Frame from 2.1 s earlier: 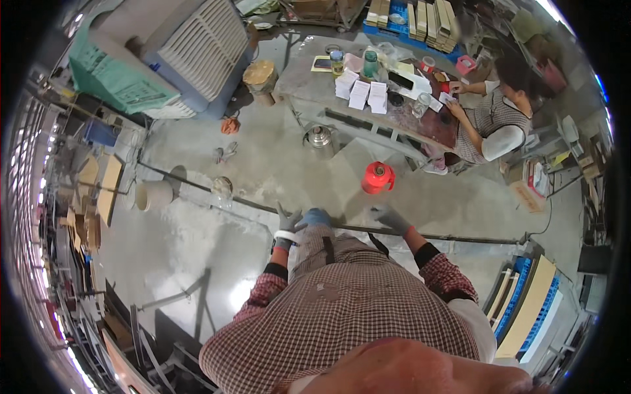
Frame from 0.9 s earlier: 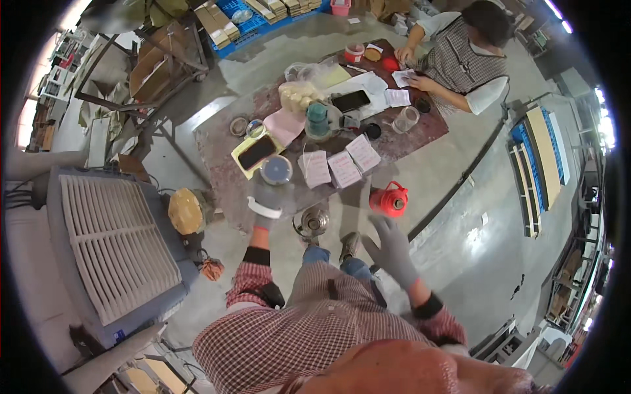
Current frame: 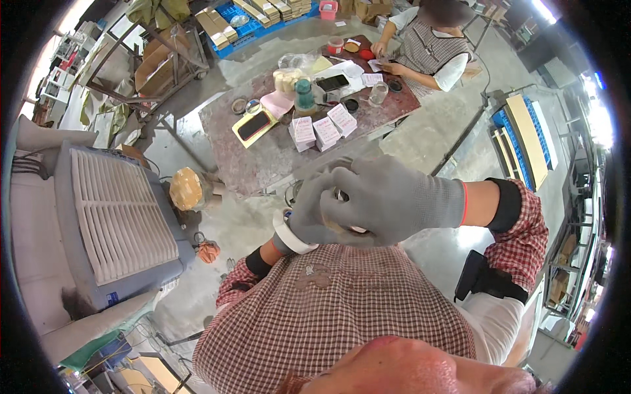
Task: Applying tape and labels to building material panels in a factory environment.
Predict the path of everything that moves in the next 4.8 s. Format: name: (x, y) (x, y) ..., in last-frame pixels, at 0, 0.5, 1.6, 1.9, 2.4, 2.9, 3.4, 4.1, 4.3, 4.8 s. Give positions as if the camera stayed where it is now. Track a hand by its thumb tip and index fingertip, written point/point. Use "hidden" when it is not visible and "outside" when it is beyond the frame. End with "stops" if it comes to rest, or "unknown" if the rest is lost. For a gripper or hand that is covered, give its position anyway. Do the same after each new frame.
clear glass tea jar: (340, 212) (307, 236) (286, 271) (284, 288) (266, 281) (256, 285) (257, 290) (236, 297) (232, 297) (217, 294)
round blue jar lid: (345, 202) (311, 240) (388, 187) (386, 186) hidden hidden hidden hidden hidden hidden
white tape roll: (292, 234) (247, 238) (139, 213) (102, 220) (50, 253) (46, 269) (42, 299) (47, 318) (46, 319) (39, 319)
left hand: (360, 231)/(350, 181) (321, 260)/(343, 220) (242, 221)/(236, 176) (211, 202)/(188, 196) (118, 211)/(76, 215) (138, 243)/(22, 235) (71, 300)/(40, 284) (71, 301)/(45, 294) (66, 302)/(41, 298) unknown
right hand: (346, 233)/(336, 206) (333, 277)/(307, 258) (397, 195)/(380, 169) (391, 185)/(375, 163) (387, 178)/(373, 153) (380, 176)/(368, 152) (376, 178)/(369, 151) (376, 175)/(363, 150) (376, 175)/(362, 149) (372, 176)/(358, 150)

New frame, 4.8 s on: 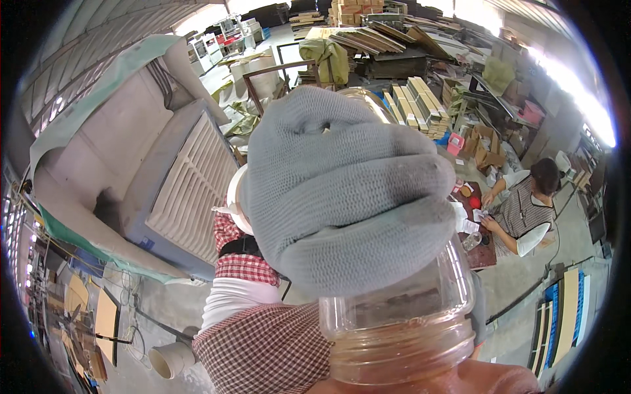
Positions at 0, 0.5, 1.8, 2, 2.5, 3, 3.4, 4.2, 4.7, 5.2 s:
clear glass tea jar: (396, 313) (393, 297) (371, 203) (366, 230) (372, 244) (383, 258) (372, 248) (384, 243) stops
round blue jar lid: hidden hidden (411, 310) (428, 264) (426, 250) stops
steel thermos flask: hidden hidden (367, 292) (367, 292) (367, 292) (377, 319) (382, 317) (396, 326) (396, 282) (399, 284)
thermos cork stopper: hidden hidden (369, 292) (369, 292) (369, 292) (377, 322) (398, 308) (386, 292) hidden hidden
white tape roll: (238, 200) (235, 182) (329, 233) (326, 259) (344, 270) (344, 284) (337, 276) (356, 289) (341, 276) (350, 279)
left hand: (428, 251)/(445, 220) (436, 223)/(441, 189) (373, 228)/(374, 205) (368, 248)/(366, 233) (375, 257)/(368, 239) (367, 268)/(366, 256) (369, 261)/(368, 252) (394, 289)/(392, 283) (373, 280)/(379, 266) (379, 279)/(383, 265)
right hand: (455, 300)/(456, 277) (451, 299)/(454, 277) (419, 312)/(417, 305) (420, 268)/(434, 262) (369, 302)/(370, 300) (345, 304)/(346, 302) (377, 324)/(377, 323) (405, 340)/(402, 343) (399, 296)/(398, 296) (401, 276)/(403, 289)

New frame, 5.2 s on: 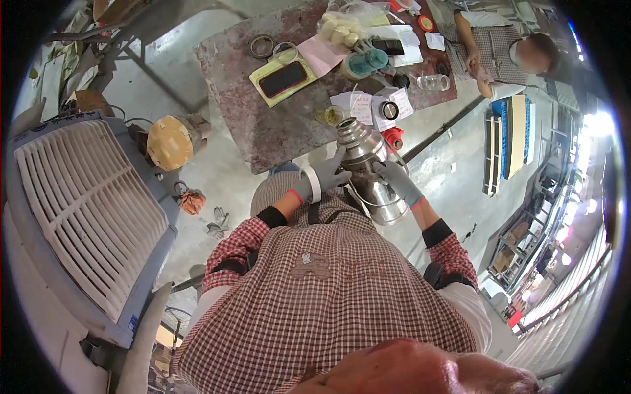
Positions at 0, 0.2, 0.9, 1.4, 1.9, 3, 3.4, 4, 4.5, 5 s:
steel thermos flask: (372, 169) (374, 171) (378, 173) (378, 172) (378, 172) (373, 163) (380, 187) (361, 187) (361, 155) (421, 213)
thermos cork stopper: hidden hidden hidden hidden hidden (321, 131) (352, 166) (352, 164) (371, 141) (422, 181)
white tape roll: (312, 184) (312, 183) (314, 181) (314, 180) (314, 179) (298, 161) (323, 184) (304, 209) (287, 209) (401, 172)
left hand: (348, 174)/(340, 145) (347, 174)/(340, 145) (351, 174)/(342, 148) (351, 174)/(341, 147) (350, 173)/(342, 144) (335, 137)/(329, 123) (365, 179)/(362, 162) (328, 199)/(319, 199) (308, 205)/(300, 204) (426, 194)/(435, 181)
right hand: (374, 165)/(378, 175) (372, 167)/(378, 171) (379, 169)/(378, 168) (373, 164)/(377, 167) (379, 171)/(378, 165) (379, 170)/(377, 169) (386, 202)/(386, 194) (365, 193)/(363, 195) (362, 165)/(360, 167) (431, 225)/(430, 226)

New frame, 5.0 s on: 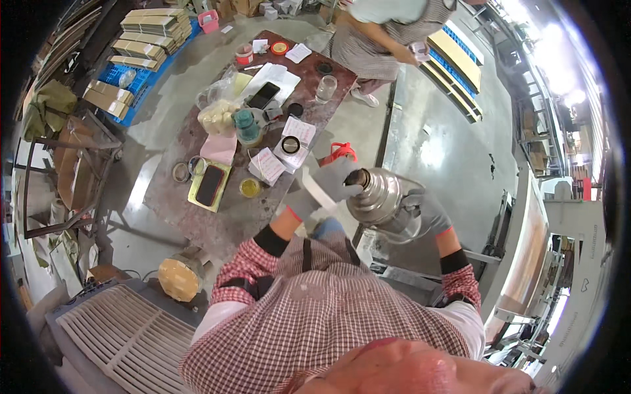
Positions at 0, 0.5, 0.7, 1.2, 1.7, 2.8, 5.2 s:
round blue jar lid: (290, 145) (290, 145) (290, 145) (290, 145) (290, 145) (290, 145) (292, 164)
steel thermos flask: (386, 203) (390, 117) (384, 105) (384, 97) (385, 89) (383, 97) (313, 190)
thermos cork stopper: (354, 178) (288, 213) (288, 272) (312, 260) (314, 256) (298, 181) hidden
white tape roll: (317, 190) (280, 238) (302, 283) hidden hidden (283, 207) (253, 218)
left hand: (359, 188)/(359, 168) (277, 208)/(287, 205) (272, 273)/(285, 264) (298, 272)/(313, 261) (300, 266)/(314, 256) (300, 174)/(296, 168) (257, 185)/(250, 184)
right hand: (406, 204)/(405, 207) (395, 109)/(396, 120) (376, 92)/(382, 99) (365, 83)/(366, 86) (362, 75)/(371, 84) (384, 92)/(384, 95) (296, 159)/(287, 145)

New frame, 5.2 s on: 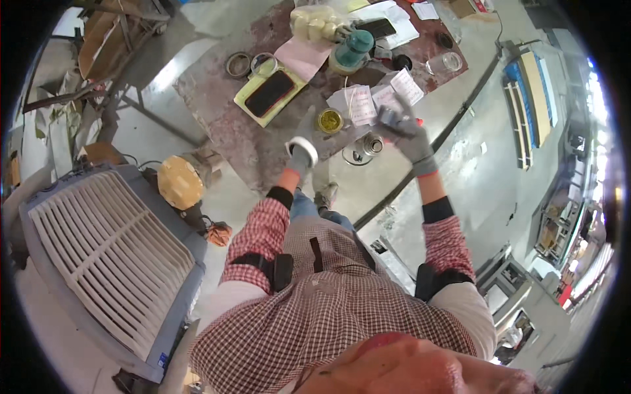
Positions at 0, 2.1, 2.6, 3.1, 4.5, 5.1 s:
round blue jar lid: (388, 119) (324, 72) hidden hidden hidden hidden
white tape roll: (302, 151) (271, 224) (421, 182) (504, 155) (551, 225) (562, 245)
left hand: (324, 117)/(313, 111) (284, 211)/(285, 199) (405, 172)/(404, 169) (502, 172)/(498, 173) (550, 234)/(548, 233) (559, 246)/(559, 247)
right hand: (403, 119)/(393, 96) (362, 225)/(360, 213) (413, 256)/(412, 254) (491, 228)/(491, 226) (545, 245)/(544, 243) (560, 247)/(560, 247)

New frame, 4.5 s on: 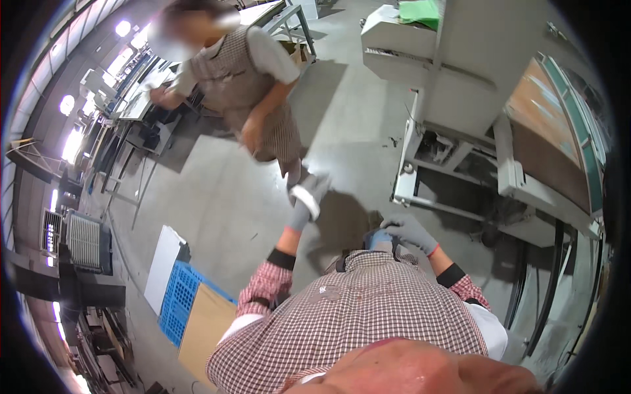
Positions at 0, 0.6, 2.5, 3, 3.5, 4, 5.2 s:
white tape roll: (305, 202) (279, 58) outside outside outside (265, 12) (279, 12)
long gray metal cart: hidden hidden (273, 3) (273, 3) (269, 5) (274, 6) (294, 12)
left hand: (326, 182)/(327, 178) (285, 53)/(287, 52) outside outside (283, 10)/(284, 12) (288, 10)/(290, 15) (278, 18)/(282, 26)
right hand: (387, 229)/(383, 226) (288, 62)/(287, 56) outside outside outside (267, 15)/(267, 16) (281, 14)/(282, 16)

